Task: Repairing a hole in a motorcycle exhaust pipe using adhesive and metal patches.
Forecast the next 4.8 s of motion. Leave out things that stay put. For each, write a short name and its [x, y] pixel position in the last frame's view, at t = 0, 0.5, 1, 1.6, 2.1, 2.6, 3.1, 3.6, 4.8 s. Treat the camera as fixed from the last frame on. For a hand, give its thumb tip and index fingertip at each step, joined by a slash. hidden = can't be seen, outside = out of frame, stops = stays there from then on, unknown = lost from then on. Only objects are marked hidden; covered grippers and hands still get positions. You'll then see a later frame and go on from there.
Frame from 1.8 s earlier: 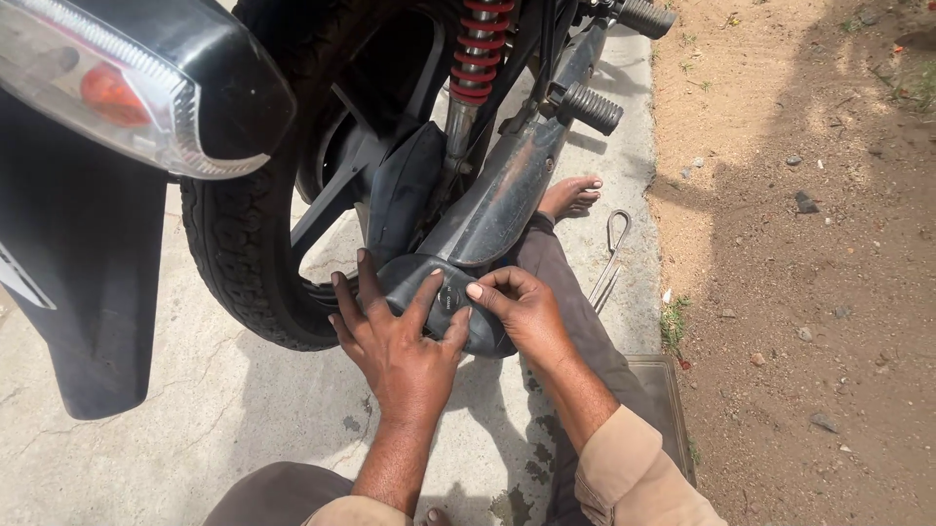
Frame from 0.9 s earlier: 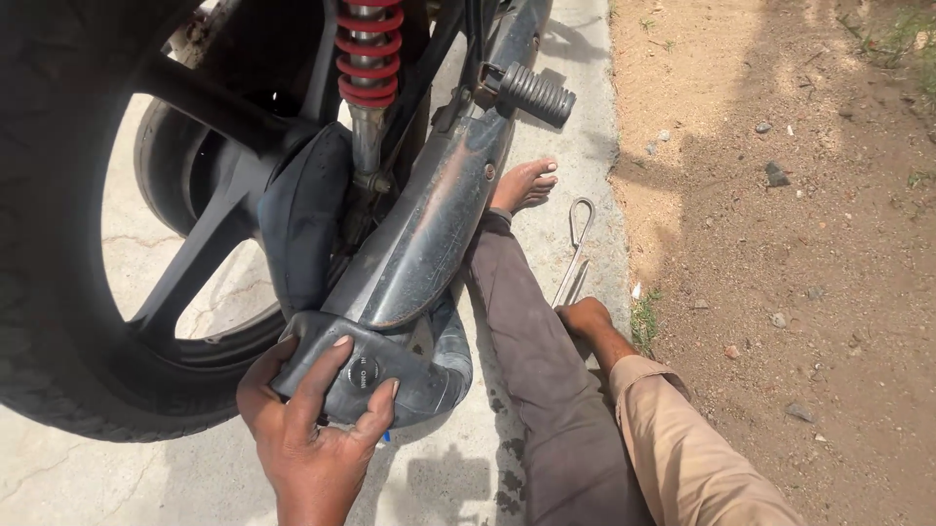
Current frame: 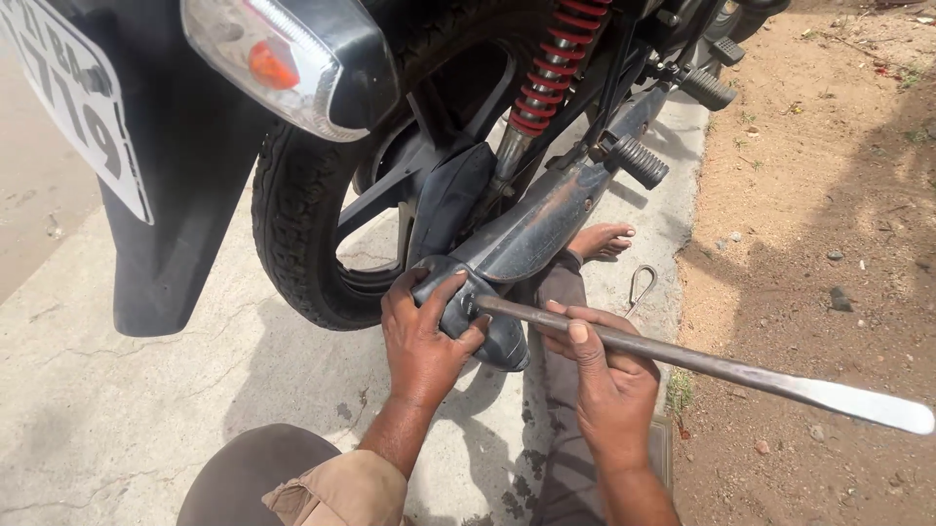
long steel tyre lever: [702, 364] [713, 387] [667, 414] [679, 415] [670, 389] [637, 420] [663, 419] [631, 414] [636, 419]
right hand: [583, 327]/[573, 310] [592, 317]/[572, 309] [578, 331]/[557, 314] [570, 319]/[546, 305] [564, 329]/[539, 321] [579, 345]/[557, 326] [566, 341]/[540, 324] [585, 346]/[555, 327] [578, 347]/[549, 321]

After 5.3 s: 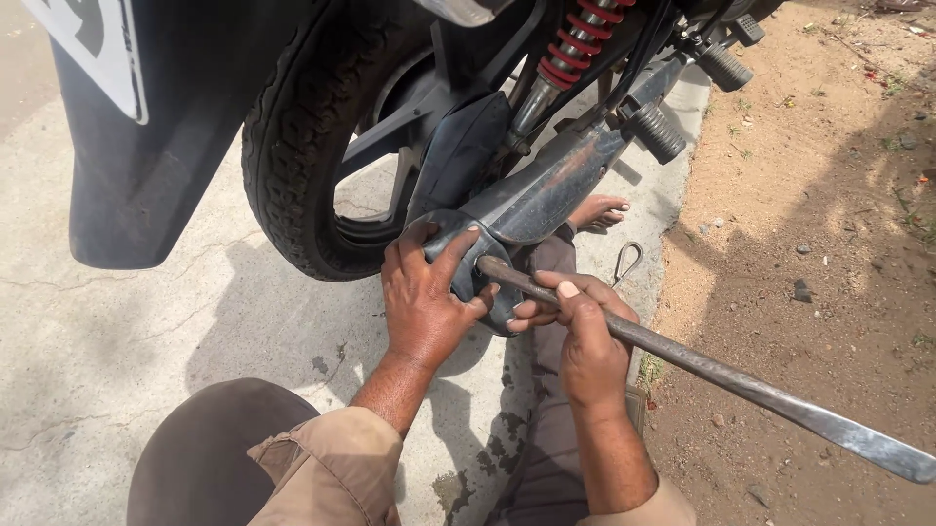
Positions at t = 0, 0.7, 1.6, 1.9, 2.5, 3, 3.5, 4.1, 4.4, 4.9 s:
long steel tyre lever: [705, 368] [682, 356] [657, 381] [670, 365] [677, 364] [727, 386] [681, 319] [674, 378] [682, 370] [700, 396]
right hand: [574, 289]/[542, 277] [554, 289]/[527, 284] [566, 301]/[542, 290] [575, 290]/[546, 278] [586, 272]/[548, 260] [566, 272]/[531, 263] [561, 260]/[528, 257] [562, 282]/[543, 270] [571, 279]/[545, 262] [575, 285]/[550, 265]

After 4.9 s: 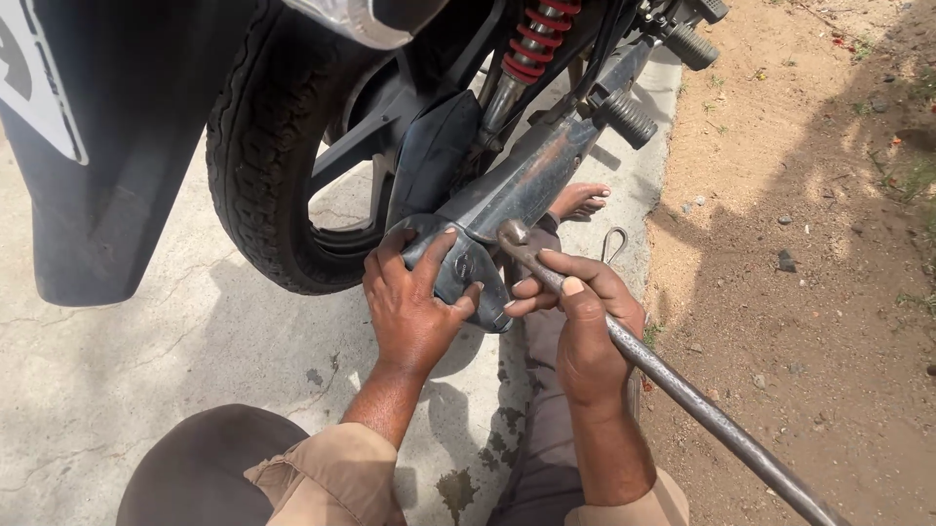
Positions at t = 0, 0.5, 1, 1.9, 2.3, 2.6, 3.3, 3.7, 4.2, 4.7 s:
long steel tyre lever: [676, 386] [666, 375] [652, 378] [651, 396] [672, 367] [675, 360] [682, 396] [646, 369] [617, 299] [593, 289]
right hand: [549, 286]/[524, 269] [531, 287]/[505, 273] [564, 293]/[534, 276] [551, 304]/[518, 288] [533, 293]/[500, 286] [531, 291]/[498, 283] [561, 300]/[528, 290] [558, 291]/[527, 279] [588, 278]/[564, 273] [559, 265]/[538, 266]

